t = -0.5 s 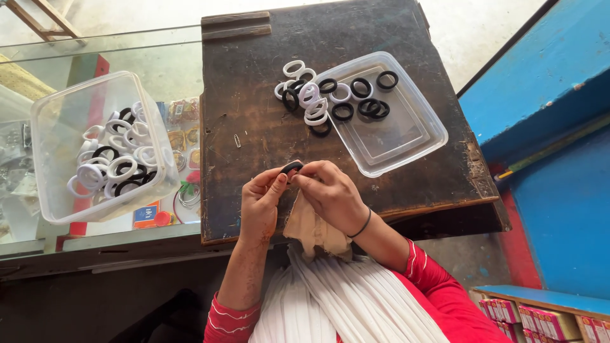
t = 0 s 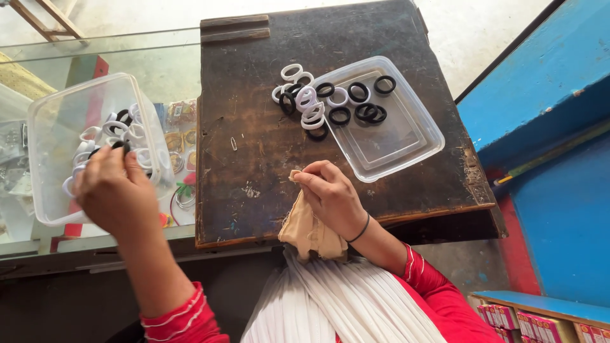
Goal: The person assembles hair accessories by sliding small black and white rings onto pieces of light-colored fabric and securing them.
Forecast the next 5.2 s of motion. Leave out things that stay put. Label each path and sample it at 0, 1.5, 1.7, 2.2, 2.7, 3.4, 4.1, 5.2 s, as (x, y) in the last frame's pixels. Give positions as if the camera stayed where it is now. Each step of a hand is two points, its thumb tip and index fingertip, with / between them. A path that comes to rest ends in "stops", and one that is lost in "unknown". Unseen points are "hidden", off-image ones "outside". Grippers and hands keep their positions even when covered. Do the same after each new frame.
beige cloth: (311, 227) (307, 231) (302, 231) (306, 233) (311, 231) (348, 206) (346, 197) (344, 217)
black hair tie: (121, 147) (124, 169) stops
black hair tie: (287, 104) (291, 175) (282, 174) (293, 181) (149, 149) (125, 156) stops
white hair tie: (292, 71) (292, 71) (292, 71) (292, 71) (292, 71) (292, 71) (283, 86) (232, 134)
left hand: (129, 159)/(121, 152) (286, 185)/(287, 176) (283, 185)/(283, 181) (290, 188)/(287, 186) (156, 150)/(151, 155) (243, 92)/(244, 92) (276, 93)/(277, 90) (239, 133)/(231, 125)
right hand: (299, 185)/(295, 176) (310, 172)/(305, 160) (305, 184)/(304, 178) (308, 186)/(296, 173) (304, 193)/(290, 183) (361, 179)/(360, 169) (352, 176)/(353, 165) (359, 176)/(358, 167)

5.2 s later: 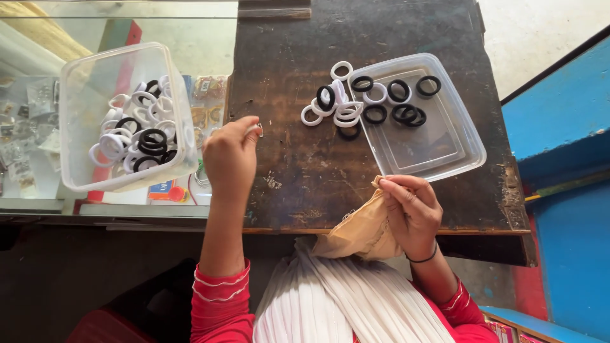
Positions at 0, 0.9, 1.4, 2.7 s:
beige cloth: (362, 230) (334, 228) (336, 228) (341, 234)
white hair tie: (255, 129) (323, 163) (337, 184) (170, 134)
left hand: (262, 128)/(254, 119) (323, 178)/(293, 137) (329, 190)/(326, 164) (175, 146)/(170, 150)
right hand: (383, 188)/(384, 180) (341, 182)/(327, 169) (342, 181)/(334, 167) (342, 196)/(331, 186)

